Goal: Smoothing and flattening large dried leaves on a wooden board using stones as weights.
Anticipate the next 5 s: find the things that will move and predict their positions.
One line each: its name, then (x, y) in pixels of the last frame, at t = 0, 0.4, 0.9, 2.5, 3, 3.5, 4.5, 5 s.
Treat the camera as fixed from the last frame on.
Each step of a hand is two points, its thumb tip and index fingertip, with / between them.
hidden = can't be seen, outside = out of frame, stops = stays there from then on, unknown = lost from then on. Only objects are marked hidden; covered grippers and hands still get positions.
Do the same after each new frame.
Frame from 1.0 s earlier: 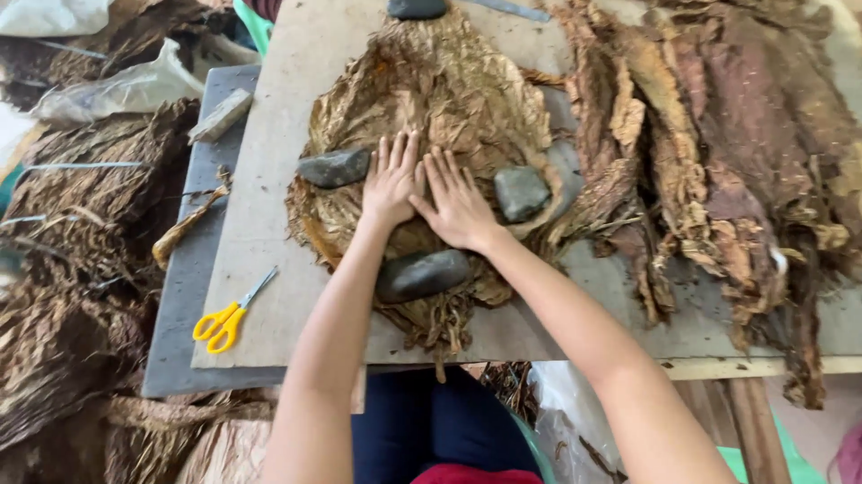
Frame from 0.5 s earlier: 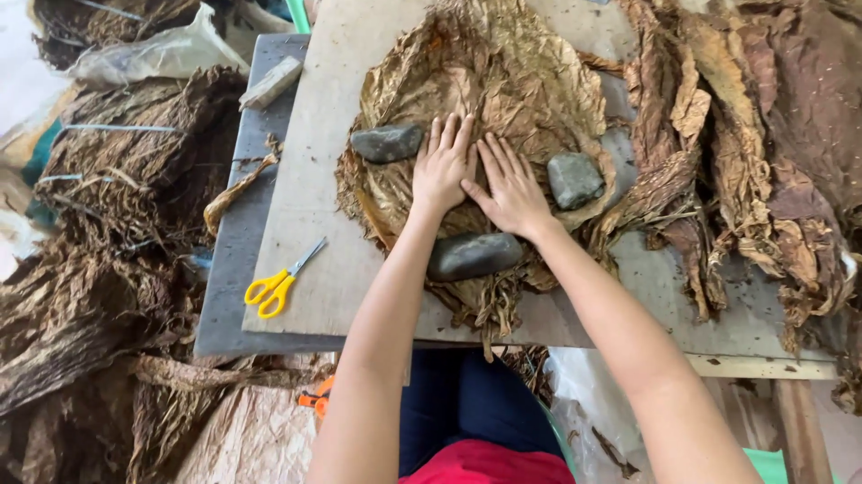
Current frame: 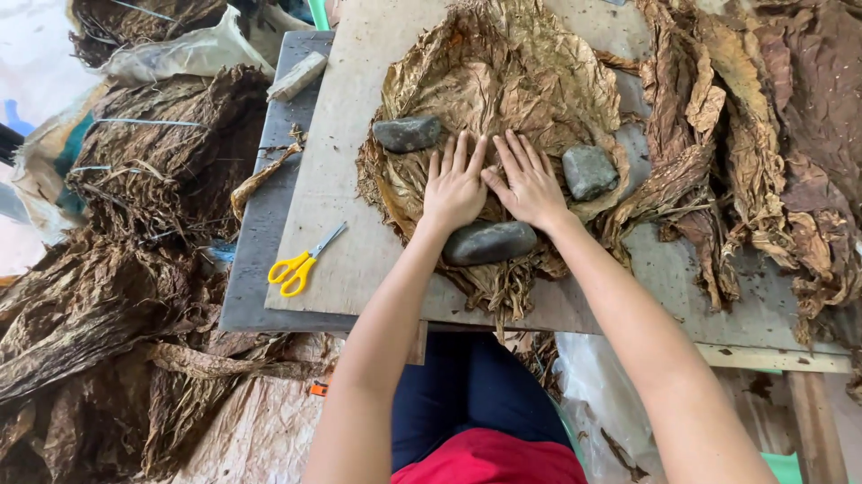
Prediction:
large dried brown leaf: (490, 159) (490, 159) (478, 168) (476, 142) (469, 165) (453, 162) (467, 161) (475, 149)
left hand: (494, 172)/(484, 139) (456, 166)/(466, 144) (443, 56)/(420, 58) (448, 13)/outside outside/(410, 7) outside outside (428, 6)/(427, 10)
right hand: (479, 175)/(494, 139) (514, 126)/(513, 115) (508, 51)/(516, 49) outside (484, 7)/(494, 20) (490, 7)/(494, 15) (493, 1)/(500, 27) outside/(499, 11)

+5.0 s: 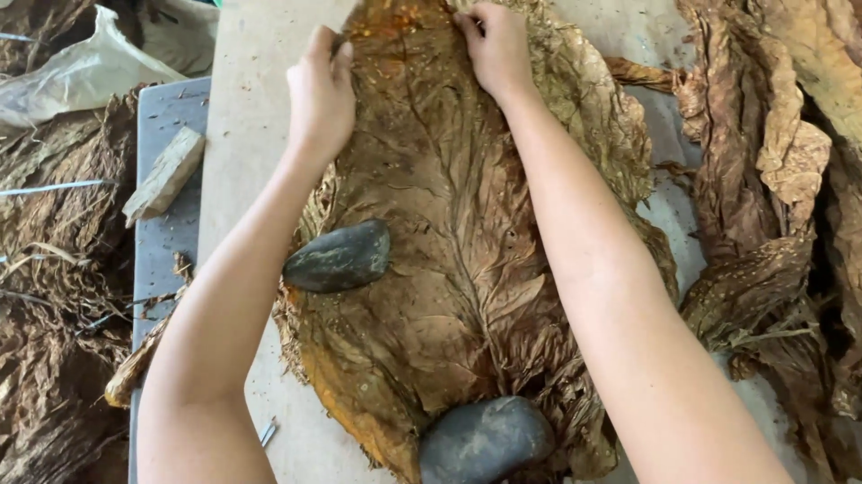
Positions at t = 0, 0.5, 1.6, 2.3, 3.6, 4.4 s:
smooth dark oval stone: hidden hidden hidden hidden outside (372, 10)
left hand: (345, 51)/(345, 57) (339, 94)/(342, 106) (315, 106)/(306, 112) (346, 36)/(321, 24) outside (378, 39)/outside
right hand: (454, 9)/(456, 26) outside/(471, 15) (493, 48)/(508, 68) (383, 116)/(376, 68) (387, 167)/(374, 104) (368, 141)/(364, 89)

